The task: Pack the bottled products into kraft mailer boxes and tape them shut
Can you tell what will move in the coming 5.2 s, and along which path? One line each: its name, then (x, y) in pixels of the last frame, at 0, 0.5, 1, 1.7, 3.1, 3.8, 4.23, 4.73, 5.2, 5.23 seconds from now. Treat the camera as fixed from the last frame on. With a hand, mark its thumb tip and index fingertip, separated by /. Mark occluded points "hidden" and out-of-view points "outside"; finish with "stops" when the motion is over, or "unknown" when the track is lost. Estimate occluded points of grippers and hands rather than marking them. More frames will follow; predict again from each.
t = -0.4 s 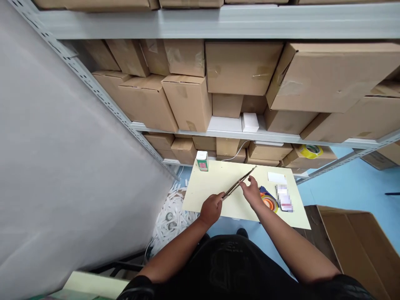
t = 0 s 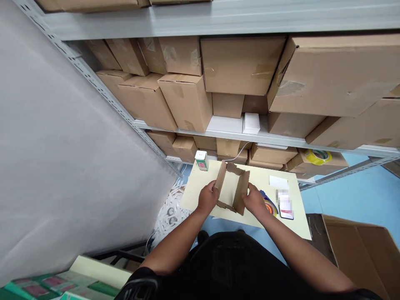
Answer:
kraft mailer box: (232, 188) (239, 186) (240, 182) (232, 186) (229, 188) (230, 189) stops
left hand: (216, 188)/(218, 181) (225, 194)/(223, 185) (223, 186)/(228, 184) (222, 176)/(215, 172) (214, 185)/(216, 178) (217, 186)/(217, 183) (225, 192)/(228, 187) stops
right hand: (245, 194)/(243, 187) (246, 190)/(250, 183) (256, 177)/(262, 171) (253, 194)/(252, 194) (243, 194)/(244, 187) (242, 193)/(249, 185) (241, 192)/(244, 189) (270, 206)/(271, 204) (270, 204)/(272, 203) (271, 203)/(272, 202)

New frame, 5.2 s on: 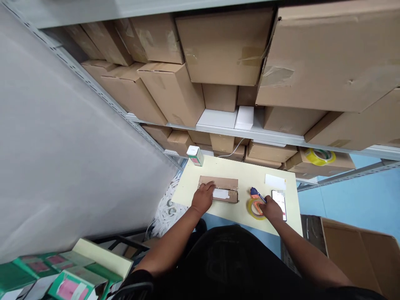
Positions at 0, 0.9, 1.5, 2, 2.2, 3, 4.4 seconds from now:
kraft mailer box: (219, 189) (204, 196) (204, 196) (204, 196) (204, 196) (204, 196) (211, 194)
orange and blue tape dispenser: (256, 203) (161, 187) (166, 188) (170, 188) (171, 186) (186, 183) (202, 183)
right hand: (262, 204)/(264, 203) (222, 191)/(216, 178) (209, 190)/(214, 179) (208, 192)/(213, 178) (206, 192)/(211, 178) (215, 192)/(219, 178) (219, 193)/(223, 181)

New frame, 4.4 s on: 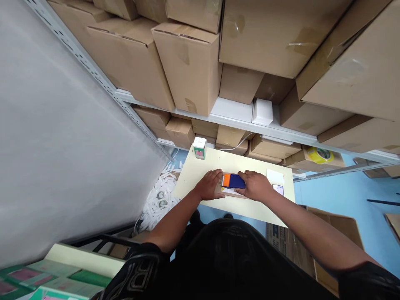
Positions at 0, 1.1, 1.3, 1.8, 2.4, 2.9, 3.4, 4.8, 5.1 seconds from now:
kraft mailer box: (230, 190) (237, 184) (238, 184) (237, 183) (233, 183) (232, 184) (233, 183) (229, 179) (229, 179)
orange and blue tape dispenser: (234, 181) (278, 189) (285, 193) (265, 188) (267, 205) (256, 197) stops
left hand: (224, 198)/(225, 173) (221, 195)/(223, 171) (221, 195)/(224, 171) (222, 194)/(224, 170) (218, 194)/(220, 170) (217, 195)/(216, 172) (216, 178)/(216, 172) (205, 191)/(205, 186) (218, 191)/(219, 189)
right hand: (236, 189)/(239, 176) (281, 197)/(280, 181) (286, 200)/(285, 184) (265, 194)/(265, 183) (263, 196)/(268, 198) (259, 194)/(259, 199) (253, 184)/(248, 187) (259, 202)/(263, 199) (262, 200)/(263, 199)

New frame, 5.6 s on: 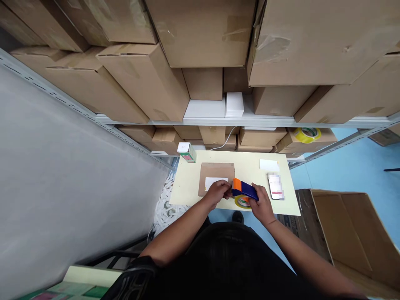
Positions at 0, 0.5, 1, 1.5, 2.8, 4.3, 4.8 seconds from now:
orange and blue tape dispenser: (244, 193) (233, 203) (228, 204) (253, 210) (258, 204) (259, 195) (259, 195)
left hand: (232, 185)/(231, 188) (220, 189)/(220, 193) (214, 190)/(213, 195) (243, 182)/(239, 183) (245, 180)/(242, 183) (207, 179)/(205, 175) (205, 190)/(201, 182)
right hand: (252, 198)/(251, 183) (234, 199)/(234, 201) (226, 204)/(234, 207) (255, 201)/(252, 211) (259, 203)/(262, 211) (232, 183)/(233, 180) (235, 193)/(237, 183)

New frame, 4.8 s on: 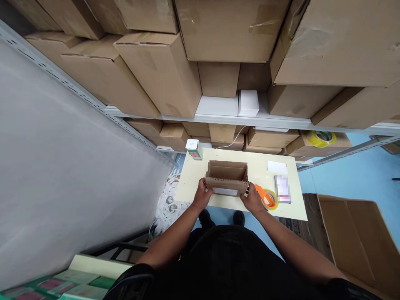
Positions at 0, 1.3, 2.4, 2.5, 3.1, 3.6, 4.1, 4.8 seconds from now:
kraft mailer box: (227, 178) (203, 234) outside outside outside outside outside (210, 228)
white paper filler piece: hidden hidden hidden hidden outside outside outside (217, 221)
left hand: (212, 189)/(209, 180) (192, 267)/(190, 255) outside outside outside unknown
right hand: (242, 194)/(245, 183) (224, 208)/(218, 200) outside outside outside outside outside (229, 211)/(230, 212)

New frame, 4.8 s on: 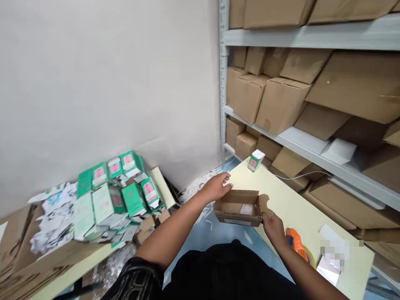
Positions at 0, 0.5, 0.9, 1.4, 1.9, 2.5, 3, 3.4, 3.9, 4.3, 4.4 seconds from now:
kraft mailer box: (239, 208) (254, 196) (262, 189) (262, 189) (262, 189) (264, 192) (265, 193) (265, 193) (229, 192) (197, 199) (185, 205)
green and white product carton: (256, 161) (256, 155) (255, 157) (267, 177) (262, 191) (262, 196) (262, 195) (261, 195) (230, 193) (201, 198) (190, 203)
white paper filler piece: (247, 209) (259, 197) (266, 190) hidden hidden hidden hidden hidden hidden hidden hidden
left hand: (231, 185)/(232, 177) (259, 158)/(255, 150) (259, 153)/(258, 148) (259, 159)/(253, 157) (253, 175)/(250, 178) (252, 185)/(251, 182) (253, 187)/(249, 185) (243, 184)/(245, 189) (207, 195)/(209, 200) (153, 215)/(164, 214) (113, 221)/(123, 219)

